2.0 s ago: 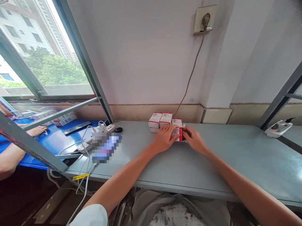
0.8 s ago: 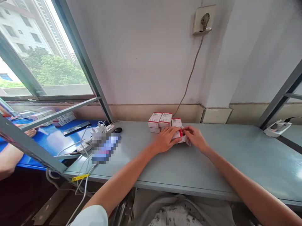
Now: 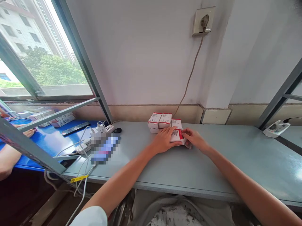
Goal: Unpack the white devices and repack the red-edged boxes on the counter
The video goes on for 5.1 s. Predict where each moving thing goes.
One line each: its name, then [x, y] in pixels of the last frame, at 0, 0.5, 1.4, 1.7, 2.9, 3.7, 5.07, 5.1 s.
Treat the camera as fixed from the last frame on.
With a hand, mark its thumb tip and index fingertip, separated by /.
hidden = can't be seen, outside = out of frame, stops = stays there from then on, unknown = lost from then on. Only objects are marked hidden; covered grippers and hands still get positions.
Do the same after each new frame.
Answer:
red-edged white box: [175, 136] [175, 135] [175, 135] [174, 133] [172, 127] [174, 134] stops
left hand: [182, 144]/[178, 128] [183, 144]/[178, 128] [184, 143]/[177, 129] [182, 140]/[176, 127] [181, 134]/[171, 120] [181, 143]/[180, 127] [182, 142]/[177, 125] [181, 142]/[177, 125]
right hand: [181, 135]/[181, 135] [181, 133]/[181, 133] [181, 132]/[181, 133] [186, 128]/[187, 130] [186, 138]/[188, 138] [182, 136]/[181, 136] [190, 123]/[188, 131] [192, 122]/[189, 130]

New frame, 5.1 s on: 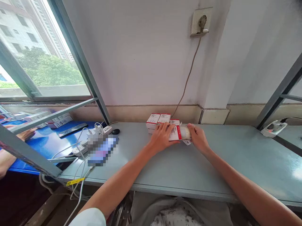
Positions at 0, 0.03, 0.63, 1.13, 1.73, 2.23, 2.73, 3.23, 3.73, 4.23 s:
red-edged white box: [172, 133] [172, 133] [170, 137] [170, 139] [165, 137] stops
white device with antenna: [184, 133] [184, 132] [188, 127] [183, 130] [180, 134] [175, 130] [172, 130] [177, 129] [194, 118] [191, 119]
clear plastic bag: [185, 133] [185, 132] [188, 127] [183, 130] [180, 134] [179, 128] [177, 129] [178, 130] [178, 143] [177, 155]
left hand: [180, 142]/[175, 126] [179, 142]/[175, 126] [177, 146]/[175, 130] [181, 146]/[174, 124] [183, 143]/[179, 126] [177, 137]/[174, 124] [175, 136]/[171, 122] [179, 137]/[174, 123] [174, 149]/[172, 142] [180, 169]/[174, 144]
right hand: [188, 123]/[187, 132] [190, 123]/[187, 131] [200, 119]/[196, 127] [193, 122]/[189, 129] [188, 124]/[185, 128] [186, 126]/[185, 131] [185, 127]/[181, 128] [188, 124]/[191, 133] [205, 119]/[203, 127] [203, 120]/[200, 127]

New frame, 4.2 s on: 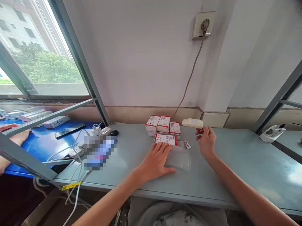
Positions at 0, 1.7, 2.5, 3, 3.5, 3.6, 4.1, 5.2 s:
white device with antenna: [193, 123] [161, 128] [156, 129] [157, 130] [159, 132] [160, 131] [160, 128] [161, 128]
left hand: [180, 175]/[175, 148] [164, 124]/[161, 127] [156, 123]/[153, 127] [159, 129]/[156, 127] [161, 133]/[158, 127] [162, 133]/[159, 126] [162, 133]/[160, 121] [164, 134]/[163, 121]

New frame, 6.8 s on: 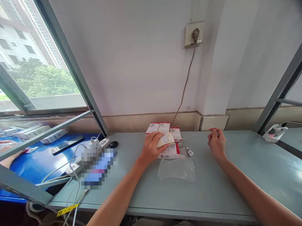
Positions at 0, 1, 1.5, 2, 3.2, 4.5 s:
white device with antenna: [164, 140] [159, 140] [158, 139] [164, 141] [163, 137] [171, 142]
left hand: [168, 144]/[164, 135] [156, 131]/[157, 139] [157, 133]/[155, 138] [167, 142]/[161, 136] [166, 143]/[163, 132] [173, 144]/[169, 137]

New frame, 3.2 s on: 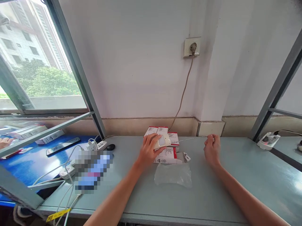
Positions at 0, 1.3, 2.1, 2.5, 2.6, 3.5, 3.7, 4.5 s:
white device with antenna: [161, 141] [168, 147] [175, 151] [186, 140] [187, 140] stops
clear plastic bag: [173, 175] [173, 175] [173, 175] [173, 175] [173, 175] [182, 173] [182, 171] [175, 152]
left hand: [164, 147]/[161, 136] [171, 148]/[168, 142] [180, 160]/[177, 145] [189, 188]/[185, 162] [189, 193]/[186, 165] [190, 193]/[190, 163] [189, 189]/[187, 163] [170, 152]/[175, 144]
right hand: [210, 134]/[208, 138] [178, 150]/[175, 147] [179, 146]/[177, 145] [194, 136]/[192, 139] [195, 135]/[193, 139] [195, 136]/[193, 138] [196, 135]/[193, 138] [197, 135]/[196, 139]

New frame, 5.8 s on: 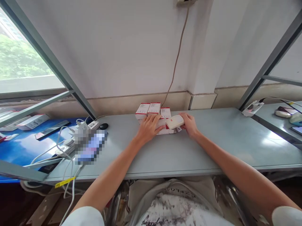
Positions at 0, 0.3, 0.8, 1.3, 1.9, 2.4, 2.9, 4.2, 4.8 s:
white device with antenna: [176, 122] [176, 120] [177, 119] [177, 118] [172, 121] [167, 124] [163, 121] [160, 131] [166, 137]
clear plastic bag: [161, 125] [162, 125] [161, 126] [156, 120] [157, 122] [157, 125] [153, 137] [153, 142] [163, 138]
left hand: [164, 126]/[162, 117] [166, 131]/[162, 119] [163, 126]/[162, 119] [162, 125]/[158, 112] [164, 130]/[161, 116] [168, 131]/[165, 118] [161, 116]/[168, 120] [158, 115]/[168, 124] [164, 118]/[173, 127]
right hand: [179, 113]/[178, 117] [180, 111]/[181, 117] [182, 110]/[182, 116] [182, 111]/[181, 116] [176, 112]/[175, 118] [171, 114]/[172, 118] [167, 123]/[167, 112] [167, 123]/[168, 126] [173, 118]/[176, 121]

